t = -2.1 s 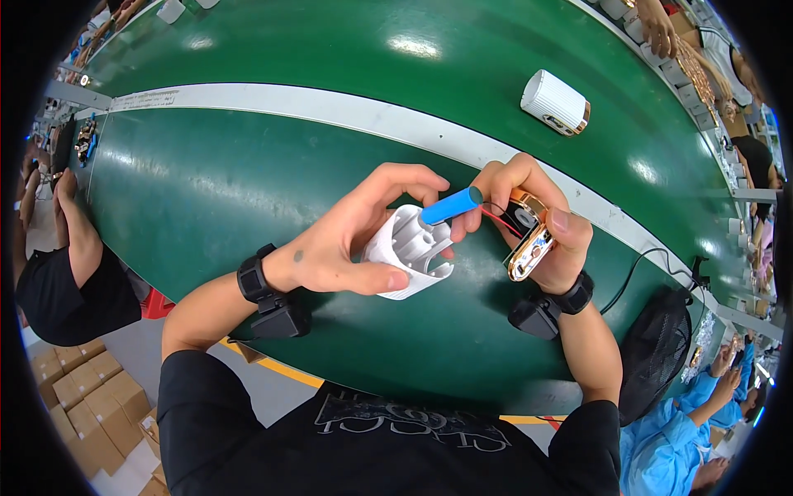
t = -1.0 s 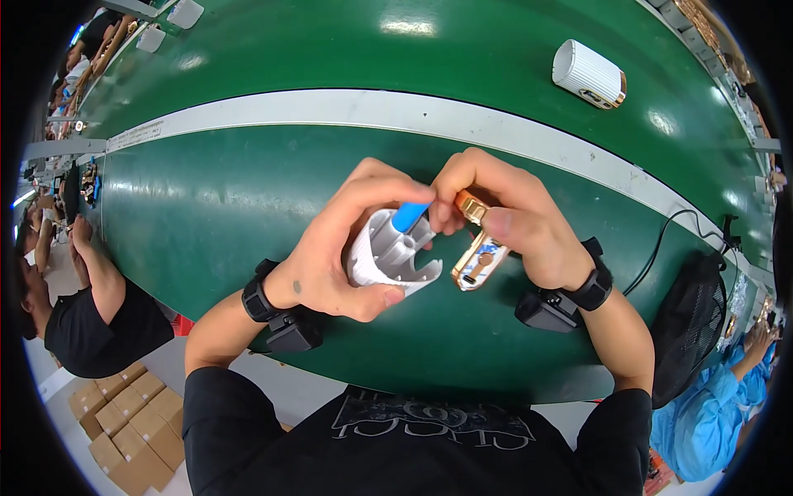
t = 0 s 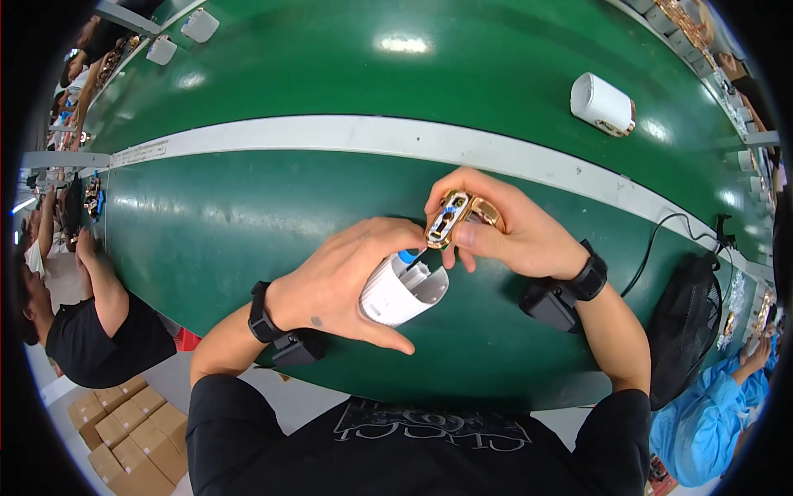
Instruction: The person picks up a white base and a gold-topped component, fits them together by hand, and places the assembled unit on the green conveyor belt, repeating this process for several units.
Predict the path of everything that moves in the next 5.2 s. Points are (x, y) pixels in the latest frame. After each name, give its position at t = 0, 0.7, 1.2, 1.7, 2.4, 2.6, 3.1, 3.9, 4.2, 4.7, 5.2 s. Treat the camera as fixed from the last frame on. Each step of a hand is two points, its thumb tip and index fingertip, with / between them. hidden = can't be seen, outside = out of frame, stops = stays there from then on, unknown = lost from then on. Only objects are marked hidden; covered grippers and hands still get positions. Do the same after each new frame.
white ribbed base: (403, 289) (394, 268) (398, 258) (397, 242) (397, 246) (401, 244) (397, 251) stops
gold-topped component: (461, 217) (451, 239) (454, 217) (453, 209) (447, 201) (437, 191) (427, 205) (439, 207) (443, 208) (442, 212) (436, 221)
blue battery: (406, 255) (397, 244) (390, 235) (404, 240) (402, 246) (404, 243) (387, 247) (401, 241) (407, 245) stops
left hand: (408, 344)/(430, 245) (415, 298)/(404, 230) (416, 297)/(402, 209) (412, 268)/(400, 195) (405, 271)/(409, 225) (410, 266)/(413, 225) (410, 275)/(393, 227) (415, 271)/(396, 215) (416, 266)/(398, 203) (408, 264)/(404, 195) (408, 266)/(406, 189)
right hand: (449, 235)/(430, 210) (437, 278)/(419, 223) (481, 203)/(426, 204) (487, 196)/(429, 203) (473, 183)/(434, 199) (456, 172)/(432, 189) (424, 211)/(422, 191) (432, 239)/(432, 173) (428, 240)/(435, 172) (417, 243)/(436, 171) (399, 261)/(429, 176)

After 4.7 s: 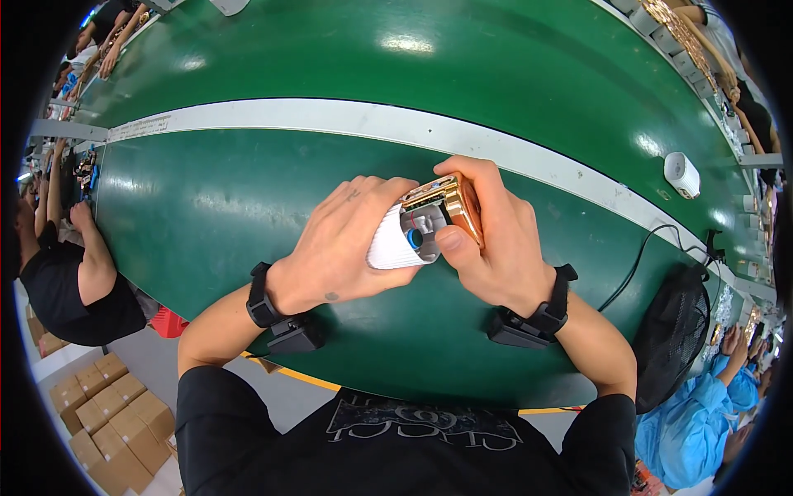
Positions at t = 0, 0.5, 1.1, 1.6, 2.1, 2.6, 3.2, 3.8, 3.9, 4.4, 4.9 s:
white ribbed base: (401, 238) (399, 239) (400, 243) (403, 241) (408, 237) (412, 237) (411, 246) (407, 240) (407, 242) (406, 226) (417, 243)
gold-topped component: (452, 206) (446, 214) (446, 213) (458, 201) (471, 205) (452, 177) (441, 192) (451, 195) (455, 199) (456, 199) (463, 208)
left hand: (409, 256)/(413, 186) (409, 258)/(415, 180) (417, 264)/(414, 190) (419, 268)/(418, 194) (414, 262)/(412, 207) (409, 259)/(413, 214) (410, 266)/(405, 222) (409, 264)/(401, 212) (410, 264)/(403, 210) (410, 248)/(405, 196) (419, 265)/(420, 219)
right hand: (428, 235)/(447, 165) (406, 252)/(441, 169) (418, 243)/(440, 172) (488, 222)/(450, 178) (509, 192)/(447, 190) (485, 170)/(441, 166) (461, 193)/(439, 182) (460, 206)/(452, 177) (464, 217)/(453, 180) (471, 226)/(452, 175) (485, 231)/(459, 195)

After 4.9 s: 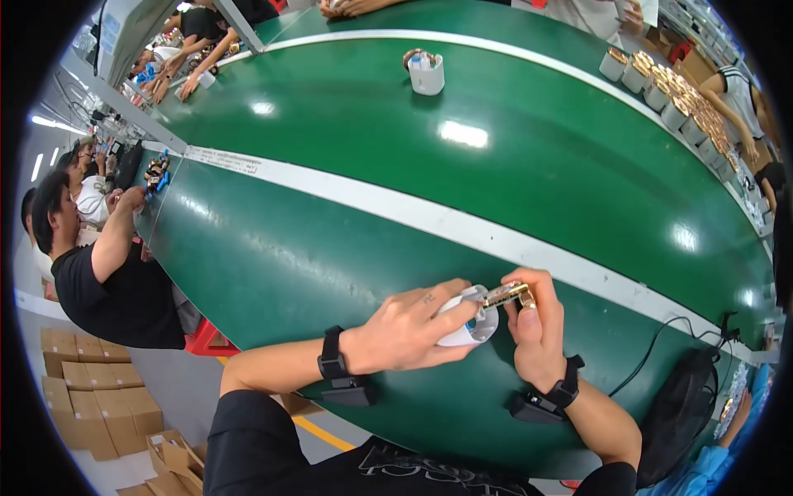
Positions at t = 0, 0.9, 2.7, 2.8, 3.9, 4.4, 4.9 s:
white ribbed base: (468, 320) (459, 314) (454, 298) stops
left hand: (467, 339)/(475, 300) (457, 333)/(462, 285) (464, 327)/(467, 268) (464, 328)/(467, 269) (464, 332)/(461, 288) (464, 335)/(456, 288) (464, 335)/(454, 286)
right hand: (526, 310)/(507, 285) (515, 295)/(507, 269) (502, 321)/(510, 255) (502, 323)/(509, 256) (490, 322)/(503, 257) stops

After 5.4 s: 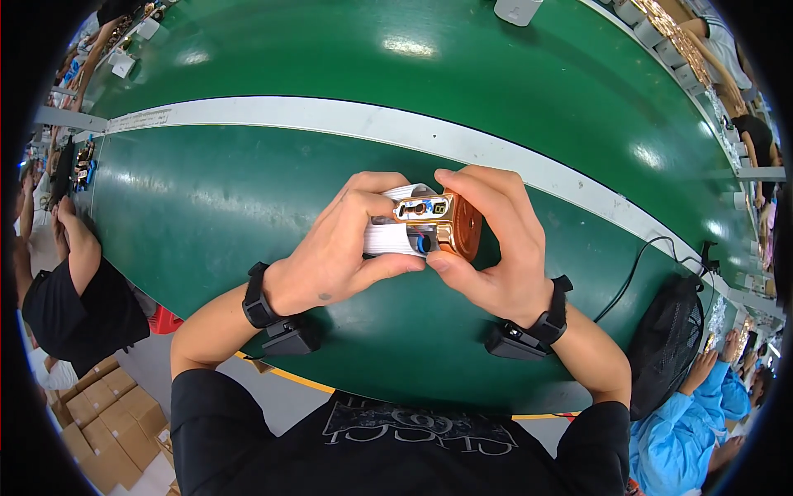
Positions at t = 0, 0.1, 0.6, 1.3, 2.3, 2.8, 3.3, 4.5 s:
white ribbed base: (396, 228) (396, 229) (399, 237) (392, 229) (392, 233) (385, 223) (475, 188) (449, 183)
gold-topped component: (449, 219) (446, 220) (428, 234) (436, 217) (432, 225) (424, 216) (479, 136) (457, 136)
left hand: (417, 272)/(395, 209) (416, 273)/(395, 205) (419, 273)/(427, 183) (420, 279)/(408, 219) (423, 277)/(400, 223) (427, 268)/(402, 183) (469, 187)/(455, 140) (431, 222)/(449, 134)
right hand: (428, 258)/(444, 177) (427, 262)/(442, 178) (427, 272)/(438, 193) (445, 265)/(458, 183) (437, 267)/(445, 189) (410, 272)/(422, 174) (481, 184)/(480, 127) (450, 206)/(486, 115)

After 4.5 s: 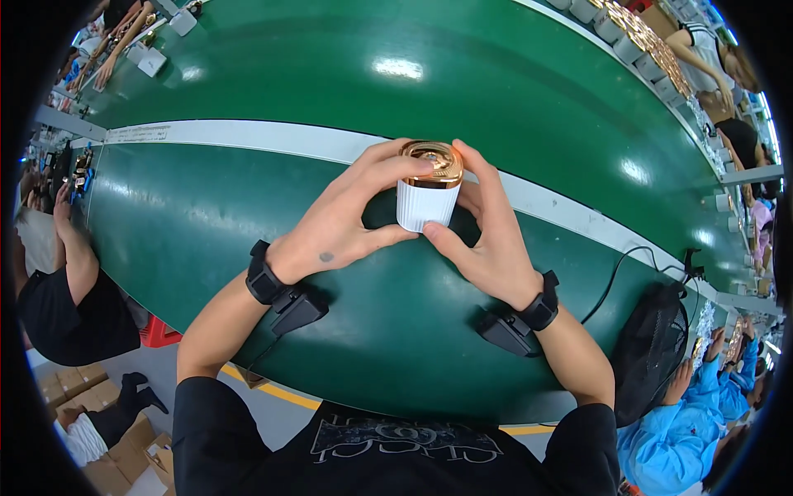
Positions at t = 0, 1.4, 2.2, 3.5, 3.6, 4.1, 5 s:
white ribbed base: (426, 203) (511, 135) (556, 150) stops
gold-topped component: (431, 162) (531, 121) (580, 136) stops
white ribbed base: (151, 61) (151, 61) (151, 61) (393, 233) (386, 235) (381, 236) (392, 250)
gold-topped component: hidden hidden hidden (442, 195) (445, 208) (444, 203) (418, 190)
left hand: (413, 239)/(429, 159) (404, 199)/(403, 121) (204, 53)/(194, 59) (386, 274)/(398, 190) (385, 276)/(396, 194) (389, 265)/(388, 217) (392, 259)/(399, 224)
right hand: (431, 224)/(463, 140) (511, 158)/(549, 126) (436, 234)/(432, 206) (484, 177)/(439, 151) (480, 184)/(433, 167) (486, 179)/(436, 148) (438, 208)/(416, 159)

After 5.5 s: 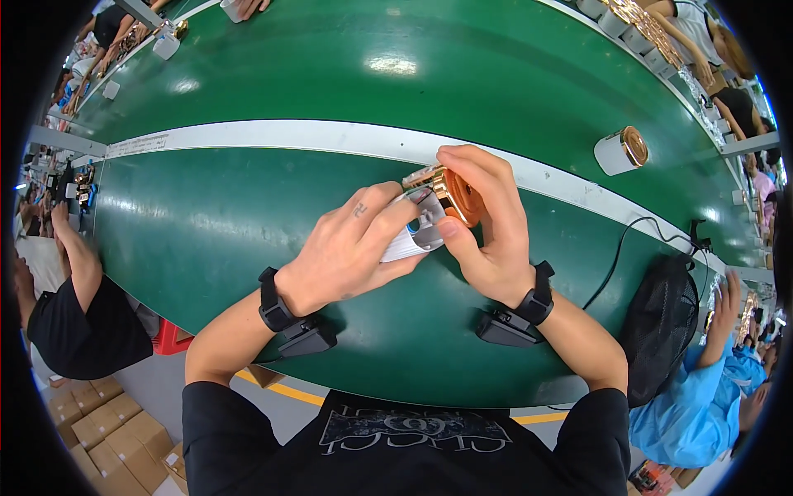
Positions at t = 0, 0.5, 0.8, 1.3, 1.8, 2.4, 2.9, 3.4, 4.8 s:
white ribbed base: (414, 228) (405, 220) (408, 221) (410, 218) (407, 221) (406, 221) (406, 222) (396, 216) (439, 196)
gold-topped component: (451, 193) (445, 191) (449, 193) (448, 194) (447, 196) (449, 199) (445, 201) (414, 190) hidden
left hand: (410, 248)/(412, 198) (406, 243)/(403, 169) (406, 243)/(405, 163) (408, 242)/(407, 164) (406, 242)/(406, 166) (407, 242)/(409, 175) (405, 241)/(409, 172) (426, 237)/(404, 160) (427, 248)/(414, 160)

